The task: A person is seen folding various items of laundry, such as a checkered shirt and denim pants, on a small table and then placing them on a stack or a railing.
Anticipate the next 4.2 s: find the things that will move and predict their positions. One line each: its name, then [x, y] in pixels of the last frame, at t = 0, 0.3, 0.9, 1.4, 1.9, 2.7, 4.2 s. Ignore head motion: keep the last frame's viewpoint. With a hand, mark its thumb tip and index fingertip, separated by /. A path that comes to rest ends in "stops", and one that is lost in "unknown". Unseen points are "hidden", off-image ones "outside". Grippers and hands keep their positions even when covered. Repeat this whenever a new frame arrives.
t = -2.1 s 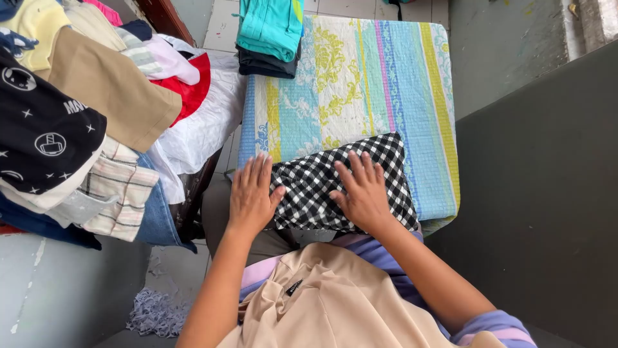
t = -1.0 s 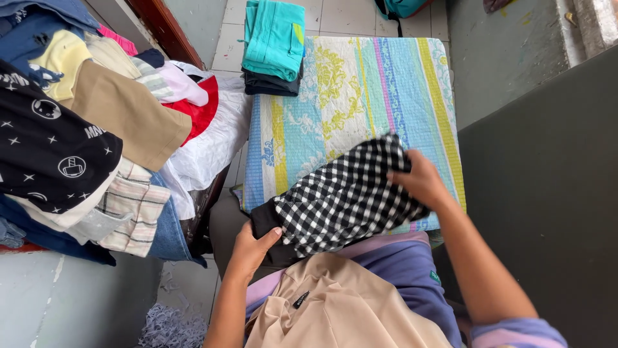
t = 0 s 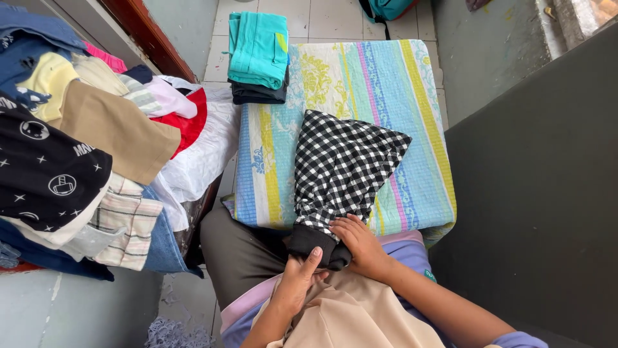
black and white checkered skirt: [340, 179] [336, 179] [308, 173] [307, 173] [309, 174] [306, 172] [326, 177]
left hand: [318, 249]/[312, 236] [298, 243]/[279, 224] [270, 223]/[258, 206] [272, 223]/[261, 206] [276, 225]/[266, 215] [270, 227]/[268, 215] [279, 243]/[278, 226]
right hand: [333, 252]/[330, 229] [332, 263]/[316, 231] [364, 189]/[354, 174] [373, 167]/[371, 169] [380, 185]/[373, 185] [375, 167]/[384, 169] [318, 225]/[297, 204]

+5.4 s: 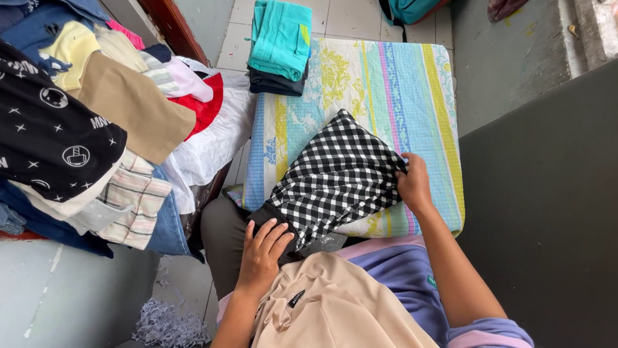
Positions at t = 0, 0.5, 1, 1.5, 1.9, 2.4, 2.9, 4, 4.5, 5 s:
black and white checkered skirt: [333, 182] [337, 174] [346, 181] [349, 170] [349, 174] [350, 175] [344, 194] [349, 162] [341, 166] [331, 183]
left hand: [272, 241]/[291, 235] [287, 242]/[296, 236] [315, 243]/[279, 209] [329, 169]/[311, 162] [324, 175]/[311, 174] [325, 174]/[314, 177] [331, 222]/[314, 212] [287, 174]/[289, 171] [307, 198]/[308, 193] [324, 210]/[315, 199]
right hand: [400, 171]/[403, 154] [353, 224]/[325, 195] [337, 231]/[338, 206] [368, 163]/[365, 160] [370, 173]/[371, 166] [374, 172]/[369, 170] [365, 236]/[368, 220] [361, 153]/[365, 130] [362, 155]/[366, 159] [349, 187]/[368, 172]

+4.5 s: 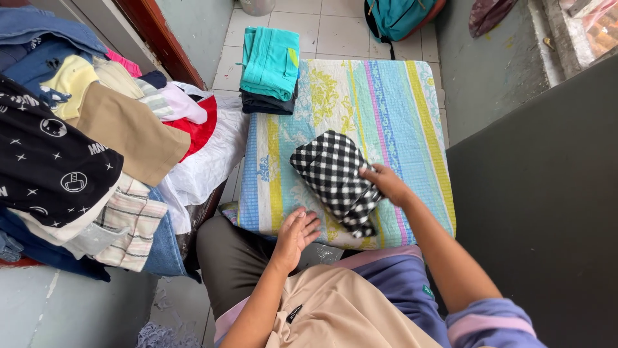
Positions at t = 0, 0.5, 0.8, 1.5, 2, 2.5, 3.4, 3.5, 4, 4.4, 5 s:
black and white checkered skirt: [336, 180] [326, 197] [323, 198] [365, 159] [358, 173] [358, 175] [326, 199] [326, 199] [306, 182] [308, 188] [322, 194]
left hand: [303, 213]/[304, 208] [320, 224]/[312, 214] [322, 224]/[312, 212] [330, 236]/[326, 214] [283, 212]/[288, 202] [300, 217]/[298, 202] [273, 242]/[276, 221] [267, 236]/[272, 223] [257, 216]/[242, 210] [241, 219]/[227, 212] [268, 252]/[259, 244]
right hand: [356, 169]/[360, 172] [344, 201]/[362, 185] [325, 207]/[337, 180] [383, 151]/[401, 129] [327, 192]/[326, 191] [334, 200]/[356, 192] [353, 179]/[352, 174] [348, 171]/[344, 166] [350, 167]/[369, 149] [383, 192]/[389, 197] [425, 218]/[423, 187]

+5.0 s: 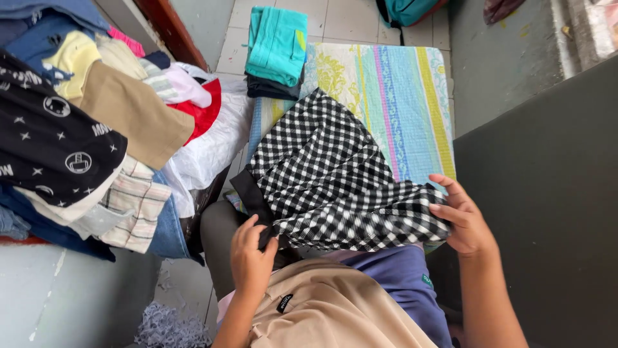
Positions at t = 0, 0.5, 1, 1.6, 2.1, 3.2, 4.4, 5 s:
black and white checkered skirt: [328, 182] [428, 122] outside [369, 162] [366, 158] [335, 168] [350, 170] [346, 166]
left hand: [273, 237]/[264, 230] [331, 56]/[316, 37] outside [303, 229]/[309, 227] [300, 224]/[309, 222] [275, 215]/[273, 215] [295, 210]/[280, 207] [291, 205]/[280, 200]
right hand: [431, 208]/[431, 178] outside outside [448, 253]/[452, 260] [476, 247]/[471, 237] [381, 129]/[387, 123] [430, 187]/[445, 189] [422, 187]/[436, 190]

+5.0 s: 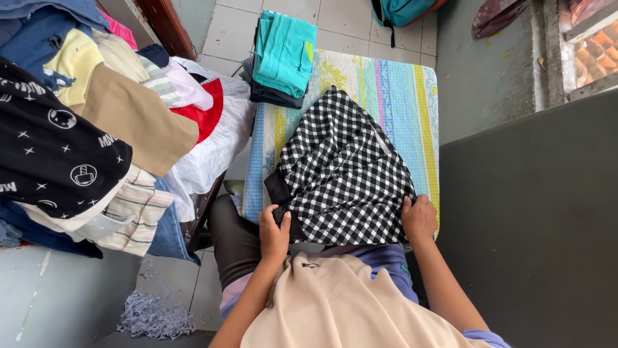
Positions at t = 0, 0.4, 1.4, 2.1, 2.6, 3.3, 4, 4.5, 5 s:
black and white checkered skirt: [340, 176] [335, 181] [353, 193] [356, 207] [353, 205] [357, 211] [366, 208] [358, 207] [359, 208]
left hand: [287, 213]/[276, 207] [275, 191]/[260, 181] [278, 190]/[275, 179] [274, 229]/[280, 221] [296, 208]/[285, 204] [313, 227]/[295, 196] [322, 245]/[307, 205] [313, 253]/[304, 219] [298, 242]/[300, 230]
right hand: [407, 198]/[419, 201] [357, 133]/[355, 126] [385, 114]/[386, 117] [408, 235]/[400, 231] [400, 185]/[403, 189] [405, 169]/[388, 154] [345, 218]/[350, 191] [368, 215]/[381, 186] [357, 238]/[369, 203]

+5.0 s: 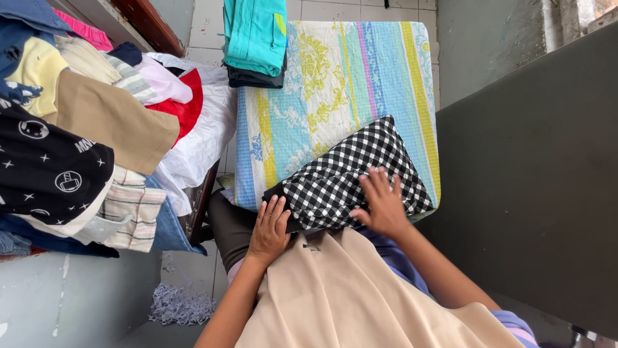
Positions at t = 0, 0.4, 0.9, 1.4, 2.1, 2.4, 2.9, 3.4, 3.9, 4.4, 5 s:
black and white checkered skirt: [348, 182] [360, 180] [375, 177] [373, 171] [343, 176] [344, 180] [342, 187] [345, 143] [326, 155] stops
left hand: [288, 222]/[289, 210] [302, 224]/[307, 213] [336, 201]/[328, 169] [345, 180]/[329, 170] [339, 206]/[313, 174] [335, 243]/[331, 193] [333, 242]/[336, 233] [276, 182]/[293, 174] [256, 183]/[259, 187] [289, 190]/[290, 171] [280, 195]/[282, 187]
right hand: [349, 212]/[359, 175] [311, 224]/[307, 193] [348, 207]/[354, 196] [365, 182]/[361, 188] [345, 210]/[346, 195] [350, 235]/[347, 210] [378, 170]/[392, 162] [403, 107]/[411, 108] [385, 179]/[394, 180] [377, 192]/[368, 175] [398, 183]/[389, 177]

